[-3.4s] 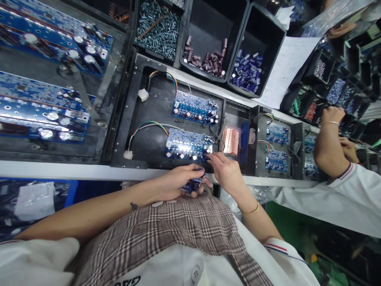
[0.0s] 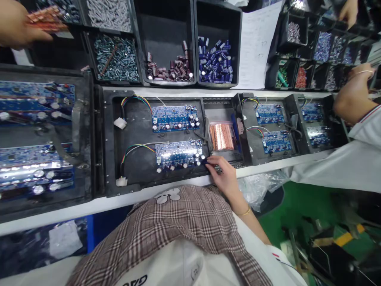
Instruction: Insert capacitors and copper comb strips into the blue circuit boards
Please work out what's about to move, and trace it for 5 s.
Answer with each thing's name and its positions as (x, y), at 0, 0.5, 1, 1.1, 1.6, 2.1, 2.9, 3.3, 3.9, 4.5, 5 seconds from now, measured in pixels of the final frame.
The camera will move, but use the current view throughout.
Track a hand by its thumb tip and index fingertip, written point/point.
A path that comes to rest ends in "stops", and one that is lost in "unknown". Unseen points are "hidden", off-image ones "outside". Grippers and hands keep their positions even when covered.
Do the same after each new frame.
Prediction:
bunch of copper comb strips: hidden (147, 153) (110, 137) (114, 131) (111, 130) (118, 132) (108, 143) (110, 146) (116, 165) (120, 160) (118, 161)
single copper comb strip: hidden hidden hidden hidden hidden hidden (155, 135) (149, 132) (169, 158) (170, 156) (162, 160)
right hand: (210, 165)/(207, 163) (207, 167)/(202, 166) (175, 117)/(170, 117) (169, 114)/(164, 116) (161, 120)/(157, 119) (167, 118)/(161, 119) (169, 121)/(165, 125) (165, 133)/(156, 135) (172, 155)/(168, 158) (173, 155)/(168, 155) (179, 153)/(173, 151)

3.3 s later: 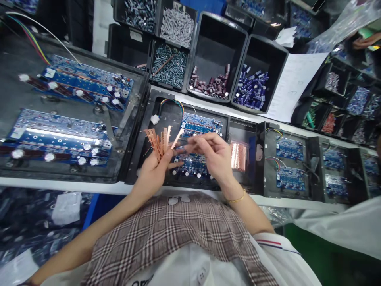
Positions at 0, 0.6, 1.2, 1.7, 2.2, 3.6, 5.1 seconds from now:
bunch of copper comb strips: (161, 144) (158, 156) (161, 154) (163, 152) (157, 150) (250, 159) (224, 161)
black tray with two blue circuit boards: (288, 163) (288, 163) (288, 163) (288, 163) (288, 163) (282, 162) (225, 151)
single copper comb strip: (192, 141) (189, 162) (190, 161) (193, 164) (192, 164) (105, 146) (105, 146)
left hand: (175, 150)/(176, 145) (167, 165)/(169, 159) (170, 161)/(171, 158) (170, 159)/(171, 152) (166, 155)/(166, 153) (253, 167)/(246, 169) (221, 168)/(220, 169)
right hand: (200, 143)/(190, 142) (191, 161)/(185, 162) (191, 161)/(186, 160) (204, 164)/(199, 160) (189, 171)/(183, 170) (254, 174)/(252, 164) (237, 131)/(230, 133)

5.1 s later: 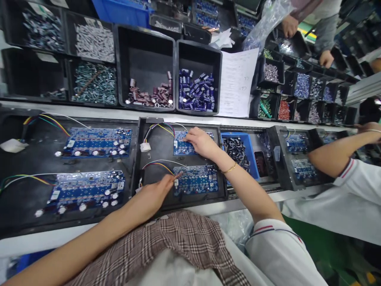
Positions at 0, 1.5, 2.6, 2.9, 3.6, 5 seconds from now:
bunch of copper comb strips: (176, 176) (98, 166) (94, 176) (93, 177) (50, 80) (40, 87)
black tray with two blue circuit boards: (182, 163) (129, 165) stops
single copper comb strip: hidden hidden (138, 180) (139, 182) (128, 189) (147, 188)
left hand: (170, 186)/(175, 186) (96, 173)/(99, 173) (93, 188)/(90, 187) (90, 189)/(91, 188) (59, 83)/(26, 73) (203, 100)/(205, 93)
right hand: (189, 139)/(184, 143) (145, 147)/(141, 151) (141, 185)/(133, 184) (141, 186)/(134, 186) (132, 192)/(126, 190) (205, 109)/(200, 107)

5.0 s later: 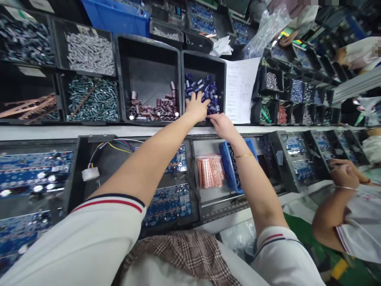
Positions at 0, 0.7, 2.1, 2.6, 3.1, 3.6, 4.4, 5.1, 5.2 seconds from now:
handful of blue capacitors: hidden (204, 110) (133, 214) (143, 218) hidden hidden hidden hidden hidden
single copper comb strip: (163, 166) (163, 166) (163, 166) (163, 166) (153, 163) (154, 164) (158, 166) stops
left hand: (209, 110)/(210, 102) (214, 118)/(210, 115) (151, 190)/(156, 194) (159, 196)/(163, 204) unknown
right hand: (212, 120)/(206, 117) (205, 140)/(206, 134) (167, 169)/(164, 169) (165, 171)/(165, 172) (164, 165)/(162, 163) (165, 164)/(162, 160) (169, 165)/(161, 165) stops

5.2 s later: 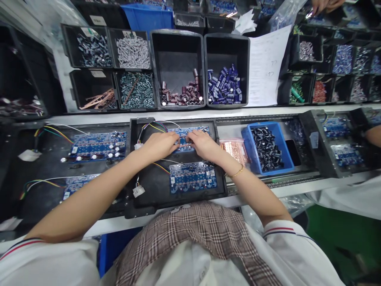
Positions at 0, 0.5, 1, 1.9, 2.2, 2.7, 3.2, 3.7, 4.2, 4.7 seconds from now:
handful of blue capacitors: hidden (165, 125) (163, 165) (199, 176) (199, 172) (199, 171) (199, 168) (201, 172) (198, 168) (198, 168)
single blue capacitor: hidden hidden hidden hidden hidden hidden (203, 155) (208, 137) stops
left hand: (178, 145)/(176, 144) (179, 128)/(178, 132) (166, 146)/(176, 155) (204, 163)/(209, 165) (203, 156)/(209, 158) (200, 154)/(208, 158) (203, 150)/(203, 164) (209, 160)/(214, 159) (205, 154)/(205, 157) (206, 151)/(205, 161)
right hand: (194, 143)/(188, 143) (191, 144)/(187, 144) (192, 144)/(185, 145) (209, 145)/(205, 143) (208, 145)/(205, 144) (208, 146)/(205, 143) (209, 153)/(205, 147) (215, 140)/(210, 140) (214, 139)/(209, 140) (210, 153)/(209, 149)

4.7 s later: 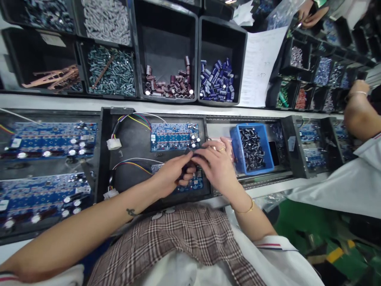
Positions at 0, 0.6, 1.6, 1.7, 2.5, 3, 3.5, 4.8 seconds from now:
handful of blue capacitors: (185, 171) (220, 76) (218, 78) (211, 96) (212, 183) hidden hidden (174, 221)
single blue capacitor: (193, 155) (200, 143) (202, 137) (202, 137) (201, 137) (201, 138) (196, 144) (199, 146)
left hand: (195, 152)/(193, 163) (236, 90)/(231, 73) (223, 64)/(233, 69) (216, 84)/(223, 91) (223, 168)/(221, 185) unknown
right hand: (199, 155)/(198, 150) (208, 149)/(204, 144) (212, 145)/(207, 142) (211, 145)/(207, 142) (208, 144)/(205, 142) (206, 144)/(204, 146) (204, 145)/(201, 146) (198, 183)/(194, 176)

